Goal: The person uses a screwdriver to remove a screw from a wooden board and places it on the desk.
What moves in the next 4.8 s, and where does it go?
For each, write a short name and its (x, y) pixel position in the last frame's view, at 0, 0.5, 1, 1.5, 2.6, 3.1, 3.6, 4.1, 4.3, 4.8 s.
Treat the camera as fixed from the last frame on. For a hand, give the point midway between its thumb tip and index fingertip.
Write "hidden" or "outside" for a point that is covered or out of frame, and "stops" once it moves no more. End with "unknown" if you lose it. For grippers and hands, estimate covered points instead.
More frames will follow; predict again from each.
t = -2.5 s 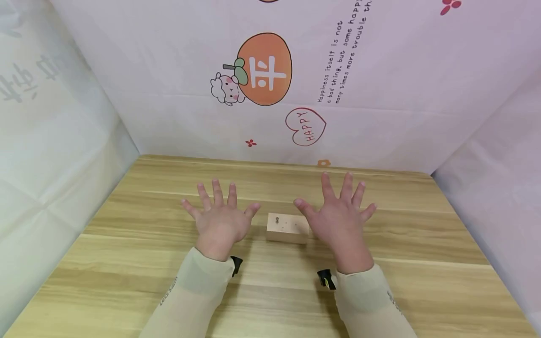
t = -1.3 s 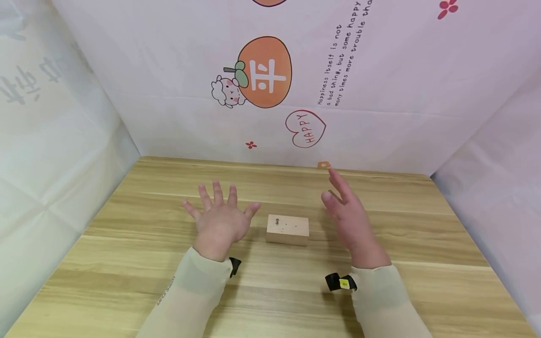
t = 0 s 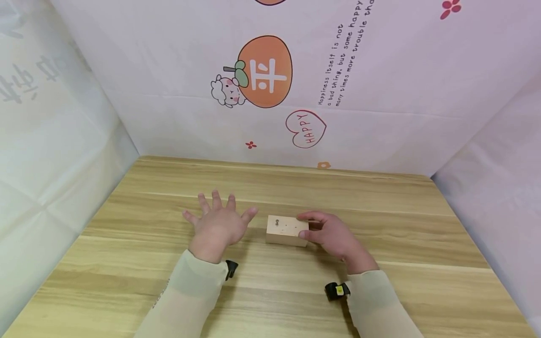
black-handled screwdriver: hidden hidden (210, 235) (210, 235) (216, 235) (224, 221) (227, 206) (231, 193) (235, 191) (247, 193)
left hand: (249, 201) (247, 203) (217, 189) (218, 207) (230, 219) (229, 194) (224, 182) (225, 169) (227, 166) (241, 169)

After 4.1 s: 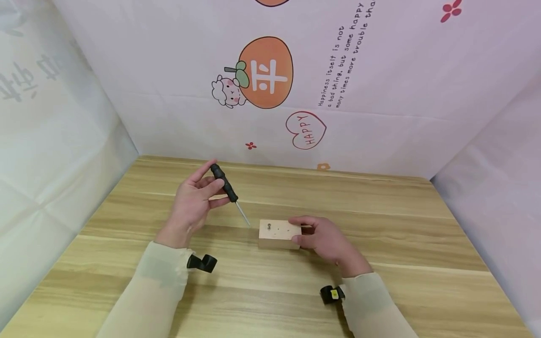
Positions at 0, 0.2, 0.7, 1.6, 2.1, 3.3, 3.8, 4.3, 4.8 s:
black-handled screwdriver: (231, 193) (235, 192) (246, 193) (255, 196) (257, 197) (262, 201) (266, 202) stops
left hand: (225, 169) (227, 166) (240, 170) (253, 174) (258, 177) (267, 184) (275, 188) stops

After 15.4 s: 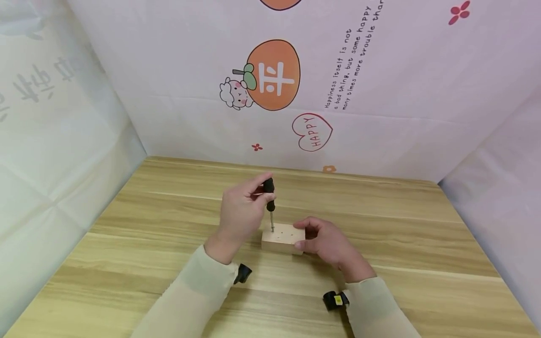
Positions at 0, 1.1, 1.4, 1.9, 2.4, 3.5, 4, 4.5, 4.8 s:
left hand: (280, 184) (286, 192) (285, 188) (290, 192) (286, 189) (280, 189) stops

